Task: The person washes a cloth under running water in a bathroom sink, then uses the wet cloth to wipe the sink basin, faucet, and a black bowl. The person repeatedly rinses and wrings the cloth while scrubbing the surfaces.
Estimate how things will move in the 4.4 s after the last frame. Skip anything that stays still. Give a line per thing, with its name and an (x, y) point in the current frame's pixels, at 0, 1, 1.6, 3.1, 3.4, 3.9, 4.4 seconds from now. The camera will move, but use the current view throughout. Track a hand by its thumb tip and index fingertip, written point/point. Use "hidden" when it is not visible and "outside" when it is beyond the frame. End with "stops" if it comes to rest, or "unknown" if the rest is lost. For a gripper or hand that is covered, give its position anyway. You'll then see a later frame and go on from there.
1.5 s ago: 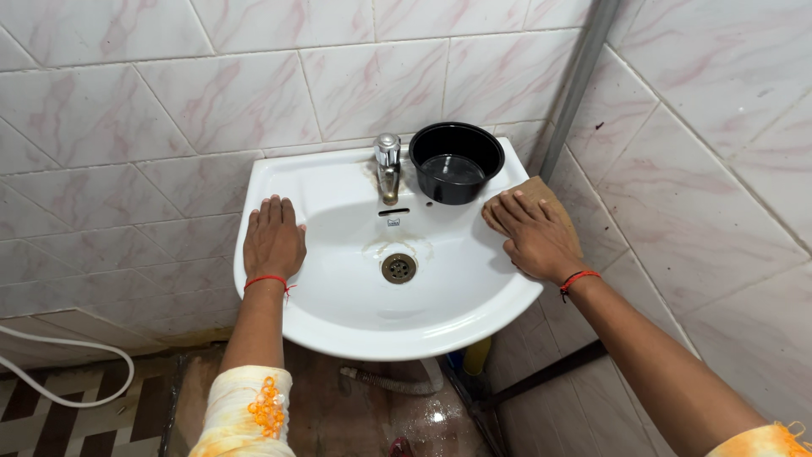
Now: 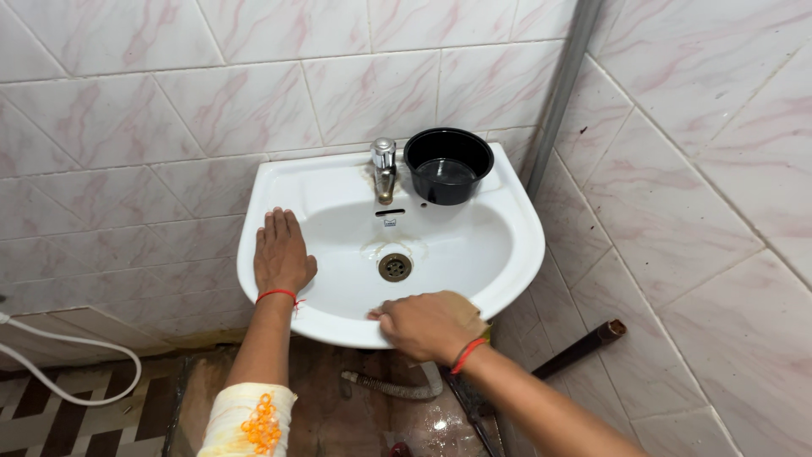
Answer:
brown cloth: (459, 307) (387, 282) (321, 198) (325, 159) stops
left hand: (307, 258)/(286, 212) (313, 259)/(288, 215) (328, 267)/(286, 233) (384, 143)/(367, 136) (392, 149)/(372, 144) (346, 205)/(368, 200) (344, 214)/(372, 204)
right hand: (388, 317)/(383, 322) (387, 327)/(359, 316) (394, 274)/(389, 266) (396, 216)/(381, 215) (393, 214)/(379, 213) (400, 209)/(393, 206) (401, 206)/(393, 201)

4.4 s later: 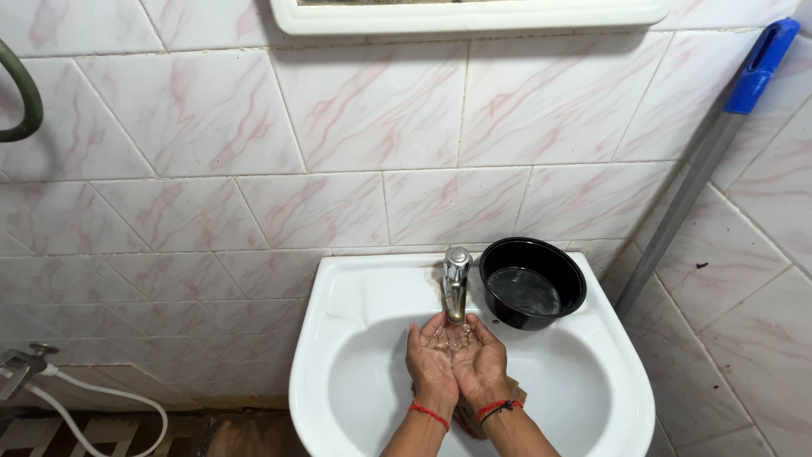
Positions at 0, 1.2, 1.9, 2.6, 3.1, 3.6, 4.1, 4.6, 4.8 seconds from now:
left hand: (413, 327)/(444, 317) (430, 252)/(441, 248) (421, 334)/(453, 323) (416, 335)/(445, 322) (371, 319)/(382, 311) (417, 337)/(446, 326) (411, 334)/(443, 317) (349, 293)/(351, 279) (324, 296)/(324, 293)
right hand: (477, 323)/(468, 317) (487, 264)/(475, 248) (482, 332)/(471, 325) (475, 328)/(463, 323) (415, 302)/(399, 293) (477, 331)/(465, 323) (478, 329)/(468, 320) (405, 301)/(394, 297) (367, 334)/(347, 341)

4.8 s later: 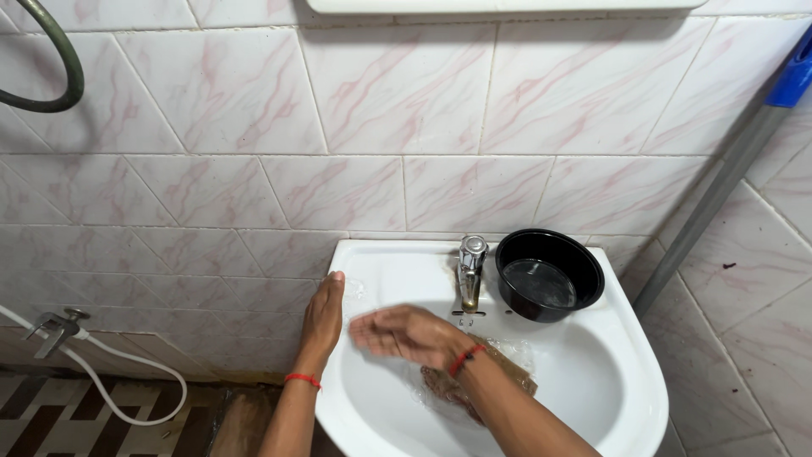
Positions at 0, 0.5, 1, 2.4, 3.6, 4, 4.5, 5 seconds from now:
left hand: (336, 275)/(336, 273) (364, 310)/(350, 287) (339, 306)/(333, 281) (354, 341)/(340, 299) (392, 312)/(368, 263) (389, 333)/(399, 279) (390, 314)/(368, 270) (386, 329)/(386, 277)
right hand: (377, 314)/(357, 320) (473, 309)/(459, 300) (368, 330)/(349, 341) (468, 437)/(479, 456) (469, 320)/(462, 312) (427, 310)/(413, 297) (486, 321)/(477, 314) (415, 306)/(413, 289)

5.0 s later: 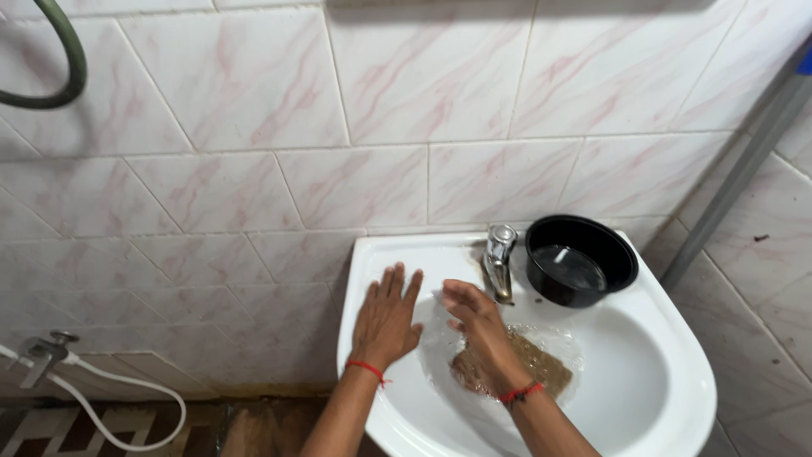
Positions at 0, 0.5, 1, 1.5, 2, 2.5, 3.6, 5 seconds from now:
right hand: (449, 304)/(444, 286) (514, 247)/(478, 234) (482, 240)/(507, 237) (483, 247)/(502, 238) (483, 248)/(500, 231) (495, 324)/(485, 331) (487, 301)/(474, 300) (519, 318)/(507, 321)

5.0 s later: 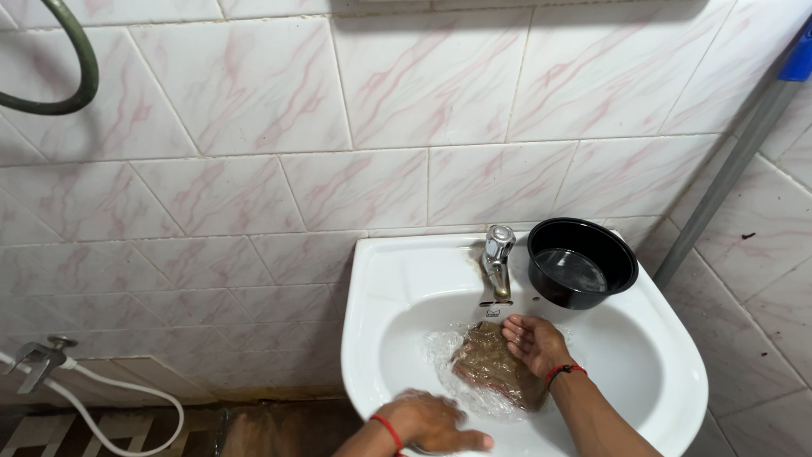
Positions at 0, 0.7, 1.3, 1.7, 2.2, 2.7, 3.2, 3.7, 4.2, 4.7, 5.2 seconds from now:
black plastic bowl: (581, 261) (581, 261) (581, 261) (581, 261) (581, 261) (581, 261) (581, 261) (581, 261) (581, 261) (581, 261) (598, 273)
left hand: (489, 448)/(453, 426) outside/(589, 428) (442, 340)/(447, 343) (562, 363)/(583, 372) (535, 339)/(549, 347) (441, 336)/(442, 340) (434, 337)/(440, 336) (455, 342)/(472, 335) (486, 327)/(513, 322) (561, 308)/(550, 315) (586, 289)/(573, 301)
right hand: (519, 316)/(507, 319) (561, 392)/(570, 411) (572, 319)/(560, 325) (623, 329)/(608, 328) (636, 364)/(632, 332) (642, 361)/(635, 337) (523, 328)/(509, 331) (525, 340)/(509, 334) (545, 327)/(543, 328) (662, 303)/(640, 290) (585, 338)/(574, 329)

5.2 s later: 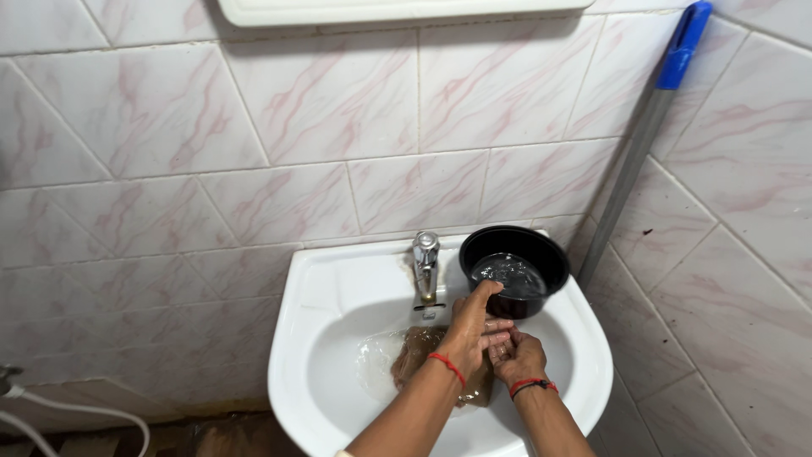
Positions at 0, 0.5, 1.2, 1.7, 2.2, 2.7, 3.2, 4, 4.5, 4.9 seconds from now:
black plastic bowl: (514, 270) (388, 272) (350, 262) stops
left hand: (497, 286)/(495, 298) (350, 288)/(362, 303) (331, 277)/(336, 292) (338, 292)/(316, 294) (418, 331)/(426, 326) (407, 335)/(432, 329) (497, 272)/(495, 262) (407, 333)/(412, 331) (413, 325)/(434, 319) (518, 287)/(513, 276)
right hand: (518, 332)/(508, 324) (473, 327)/(461, 320) (463, 294)/(457, 288) (470, 330)/(460, 325) (463, 335)/(450, 329) (462, 335)/(454, 330) (547, 280)/(545, 274) (441, 332)/(428, 329) (460, 325)/(454, 322) (522, 273)/(517, 258)

